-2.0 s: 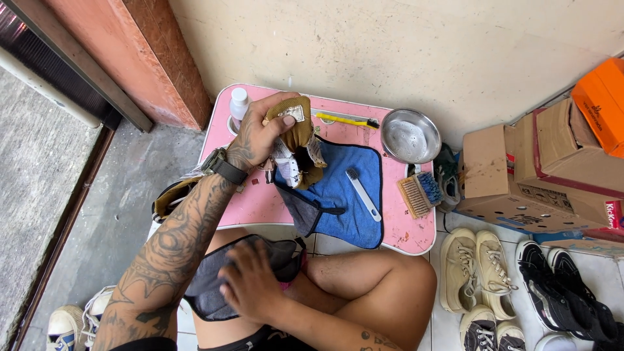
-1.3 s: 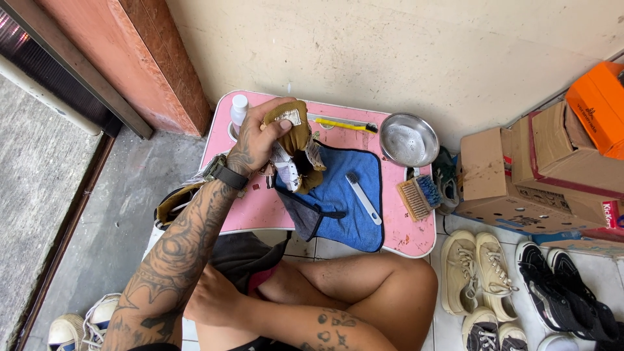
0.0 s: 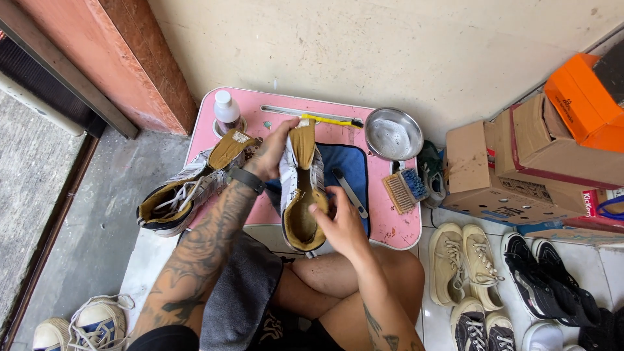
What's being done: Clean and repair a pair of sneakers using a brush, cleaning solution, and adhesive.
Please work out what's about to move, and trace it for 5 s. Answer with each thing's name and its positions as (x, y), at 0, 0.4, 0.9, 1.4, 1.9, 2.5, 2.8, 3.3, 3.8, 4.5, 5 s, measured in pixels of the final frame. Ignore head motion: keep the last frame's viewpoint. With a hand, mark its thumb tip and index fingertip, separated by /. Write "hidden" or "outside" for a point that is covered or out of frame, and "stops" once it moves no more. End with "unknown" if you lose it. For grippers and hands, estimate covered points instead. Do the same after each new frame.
white and tan unlaced sneaker: (302, 190) (335, 178) (306, 178) (308, 176) (304, 176) stops
small white-handled brush: (350, 193) (350, 193) (350, 193) (350, 193) (350, 193) (356, 202) (366, 191) (401, 135) (407, 139) (410, 143) (407, 145)
blue microfiber cloth: (341, 185) (301, 181) (315, 194) stops
left hand: (303, 117)/(307, 132) (295, 210)/(293, 199) (264, 202)/(252, 212) (287, 174)/(278, 174) (296, 151)/(302, 151) (297, 191)/(283, 164) (294, 196)/(283, 157) (296, 193)/(288, 157) stops
right hand: (312, 209)/(325, 190) (362, 190)/(355, 184) (319, 184)/(323, 183) (332, 179)/(333, 188) (294, 205)/(306, 200) (351, 205)/(359, 195) (370, 204)/(372, 202) (408, 140)/(413, 140) (411, 150)/(417, 147) (418, 152)/(422, 151) (417, 154)/(418, 152)

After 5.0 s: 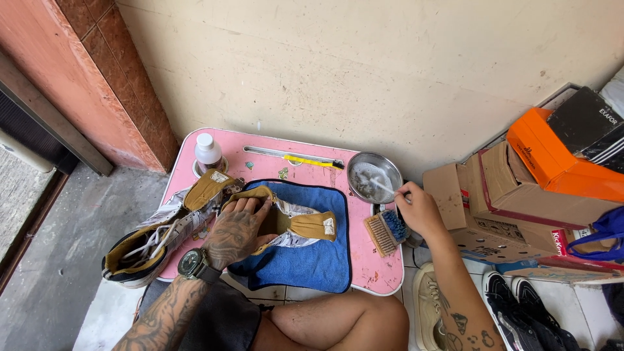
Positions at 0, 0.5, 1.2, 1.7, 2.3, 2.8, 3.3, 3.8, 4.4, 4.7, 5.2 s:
white and tan unlaced sneaker: (281, 220) (276, 218) (259, 218) (258, 216) (260, 211) (258, 208) (255, 215) stops
small white-handled brush: (386, 189) (309, 212) (269, 221) (262, 219) (241, 211) (241, 208) (252, 206) (247, 225) (257, 211) (248, 225) (261, 221)
left hand: (277, 240)/(270, 199) (259, 229)/(239, 203) (257, 236)/(242, 184) (255, 235)/(238, 187) (263, 240)/(241, 186) (255, 227)/(237, 176) (260, 236)/(238, 177) stops
right hand: (396, 197)/(397, 195) (331, 222)/(324, 213) (287, 226)/(279, 223) (280, 228)/(273, 223) (251, 218)/(241, 205) (248, 220)/(243, 215) (260, 223)/(250, 210) (265, 231)/(257, 227) (272, 224)/(265, 214) (264, 229)/(257, 228) (280, 226)/(270, 221)

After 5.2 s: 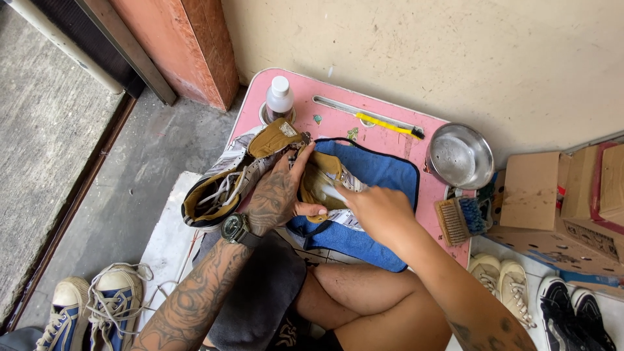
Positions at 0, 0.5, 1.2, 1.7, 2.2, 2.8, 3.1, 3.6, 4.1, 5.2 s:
white and tan unlaced sneaker: (331, 188) (332, 189) (349, 203) (357, 191) (341, 192) (341, 191) (341, 193) (337, 186) (339, 188) (345, 188)
small white-handled brush: (334, 193) (329, 202) (412, 218) (491, 182) (465, 170) (477, 163) (353, 196) (355, 171) hidden hidden
left hand: (334, 212)/(315, 134) (333, 214)/(314, 138) (347, 181)/(355, 160) (343, 171)/(338, 191) (303, 173)/(305, 184) (304, 159)/(302, 151) (317, 142)/(318, 124) (317, 137)/(309, 115) (320, 139)/(314, 114) (320, 137)/(319, 117)
right hand: (351, 200)/(338, 191) (345, 207)/(332, 202) (429, 234)/(420, 207) (493, 194)/(495, 181) (470, 180)/(472, 174) (478, 179)/(483, 168) (365, 221)/(357, 200) (355, 192)/(348, 170) (346, 192)/(346, 171) (342, 197)/(335, 178)

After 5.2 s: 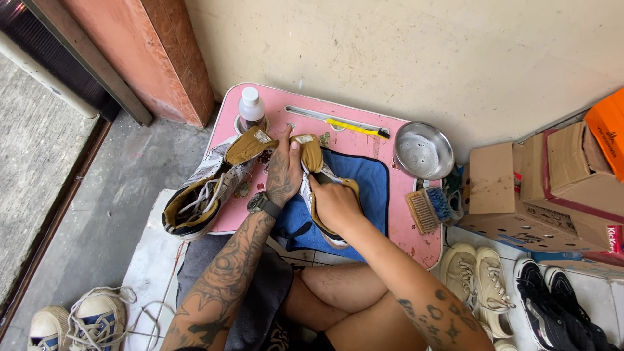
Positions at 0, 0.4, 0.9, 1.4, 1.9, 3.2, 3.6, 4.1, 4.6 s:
white and tan unlaced sneaker: (320, 185) (320, 188) (324, 190) (324, 192) stops
small white-handled brush: hidden hidden hidden hidden hidden (346, 223) (345, 210) (338, 207) hidden
left hand: (292, 139)/(291, 122) (296, 143)/(298, 139) (298, 146)/(302, 147) (302, 145)/(307, 151) (303, 146)/(308, 150) stops
right hand: (319, 195)/(311, 179) (314, 192)/(308, 181) (325, 196)/(322, 179) (321, 201)/(313, 182) (322, 200)/(311, 185) (358, 234)/(353, 230) (357, 225)/(344, 214) (347, 228)/(341, 215) (344, 207)/(335, 192)

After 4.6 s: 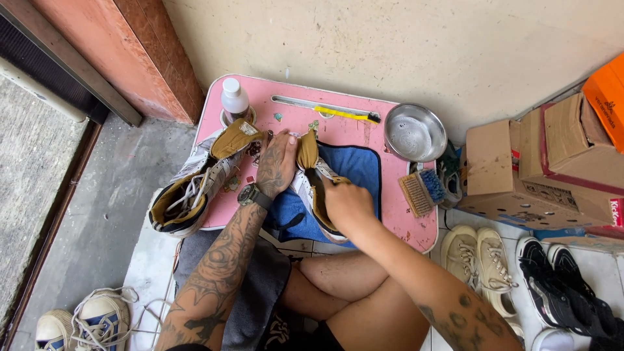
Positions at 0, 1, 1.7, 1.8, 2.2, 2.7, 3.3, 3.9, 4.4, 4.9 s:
white and tan unlaced sneaker: (317, 185) (314, 183) (315, 182) (319, 185) (321, 189) (313, 188) (312, 178) (296, 179) (294, 178) (289, 178)
small white-handled brush: hidden hidden (322, 178) (326, 209) (438, 163) (418, 133) (412, 140) (301, 177) (306, 187) (297, 175)
left hand: (294, 137)/(298, 142) (295, 137)/(299, 139) (293, 137)/(296, 142) (293, 137)/(297, 140) (325, 210)/(296, 200) (290, 174)/(293, 167) (302, 151)/(306, 151) (289, 206)/(276, 153) (293, 203)/(273, 159) (291, 203)/(271, 159)
right hand: (335, 196)/(325, 182) (331, 197)/(323, 180) (318, 204)/(317, 200) (335, 227)/(339, 228) (445, 190)/(443, 181) (423, 141)/(427, 135) (416, 151)/(416, 138) (313, 181)/(317, 177) (314, 187)/(313, 187) (306, 180)/(308, 178)

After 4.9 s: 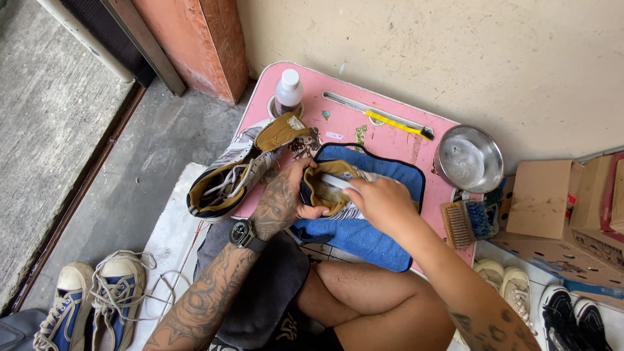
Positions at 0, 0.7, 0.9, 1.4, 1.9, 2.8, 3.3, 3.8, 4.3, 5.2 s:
white and tan unlaced sneaker: (336, 190) (346, 198) (357, 196) (361, 196) (357, 193) (365, 190) stops
small white-handled brush: (339, 183) (371, 198) (412, 215) (376, 213) hidden hidden hidden hidden hidden hidden
left hand: (330, 213)/(318, 163) (342, 187)/(350, 143) (348, 172)/(347, 166) (329, 160)/(335, 181) (361, 125)/(375, 137) (361, 131)/(362, 144) (367, 131)/(368, 136) (371, 128)/(367, 130) (371, 131)/(372, 132) (372, 132)/(367, 129)
right hand: (349, 191)/(350, 187) (383, 204)/(380, 201) (418, 230)/(420, 209) (382, 239)/(382, 219) (362, 202)/(362, 182) (374, 207)/(376, 191) (359, 197)/(366, 173) (353, 194)/(351, 197) (367, 194)/(366, 178) (353, 192)/(350, 187)

